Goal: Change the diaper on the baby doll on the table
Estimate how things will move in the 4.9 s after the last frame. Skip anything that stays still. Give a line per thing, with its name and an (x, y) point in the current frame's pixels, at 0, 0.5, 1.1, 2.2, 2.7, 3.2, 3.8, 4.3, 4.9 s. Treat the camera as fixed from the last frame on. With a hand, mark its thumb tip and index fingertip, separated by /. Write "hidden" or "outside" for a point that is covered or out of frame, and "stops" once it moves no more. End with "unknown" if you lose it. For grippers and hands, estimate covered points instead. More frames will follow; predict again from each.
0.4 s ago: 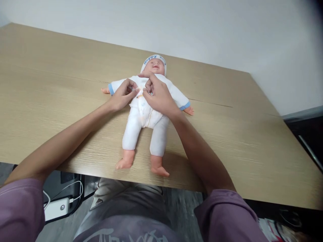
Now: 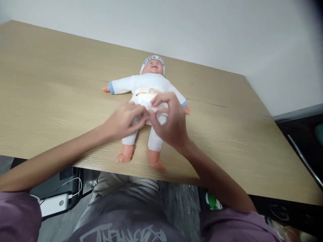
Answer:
baby doll in white outfit: (148, 93) (148, 93) (148, 93) (148, 93) (148, 93) (148, 93) (148, 93) (148, 91) outside
white diaper with orange print: (146, 102) (148, 108) (149, 108) (148, 109) (148, 108) (147, 109) (149, 108) (149, 108) outside
left hand: (146, 117)/(143, 117) (144, 124)/(133, 123) (144, 124)/(136, 121) (144, 119)/(141, 115) unknown
right hand: (151, 110)/(151, 106) (148, 125)/(150, 124) (149, 130)/(148, 124) (150, 129)/(152, 123) (154, 123)/(162, 120) (152, 120)/(154, 124) (173, 128)/(165, 121) (166, 95)/(171, 89) (183, 192)/(170, 179)

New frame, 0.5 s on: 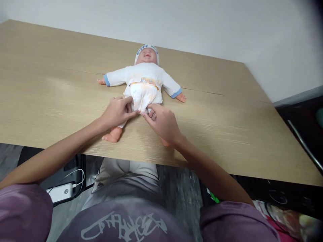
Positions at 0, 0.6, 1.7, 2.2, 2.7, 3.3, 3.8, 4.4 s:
baby doll in white outfit: (144, 82) (144, 82) (144, 82) (144, 82) (144, 82) (144, 82) (144, 82) (163, 218)
white diaper with orange print: (142, 96) (143, 96) (143, 98) (143, 97) (142, 98) (144, 97) (144, 97) (178, 229)
left hand: (140, 112)/(129, 111) (139, 111)/(131, 110) (139, 106)/(136, 104) unknown
right hand: (143, 114)/(146, 112) (144, 118)/(144, 112) (145, 117)/(147, 111) (148, 111)/(156, 108) (146, 107)/(149, 112) (166, 113)/(160, 108) (162, 85)/(166, 79) (176, 172)/(164, 160)

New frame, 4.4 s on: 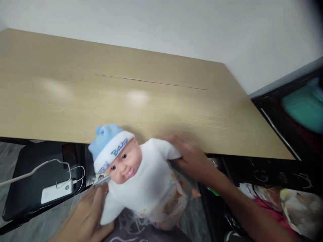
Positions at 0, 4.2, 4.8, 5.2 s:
baby doll in white outfit: (159, 188) (133, 201) (135, 197) (136, 198)
white diaper with orange print: (173, 200) (152, 194) stops
left hand: (110, 215)/(112, 190) (141, 186)/(141, 186) (145, 188)/(147, 180) (143, 188)/(142, 185)
right hand: (168, 152)/(157, 143) (181, 161)/(178, 162) (146, 172)/(143, 170) (145, 171)/(143, 173)

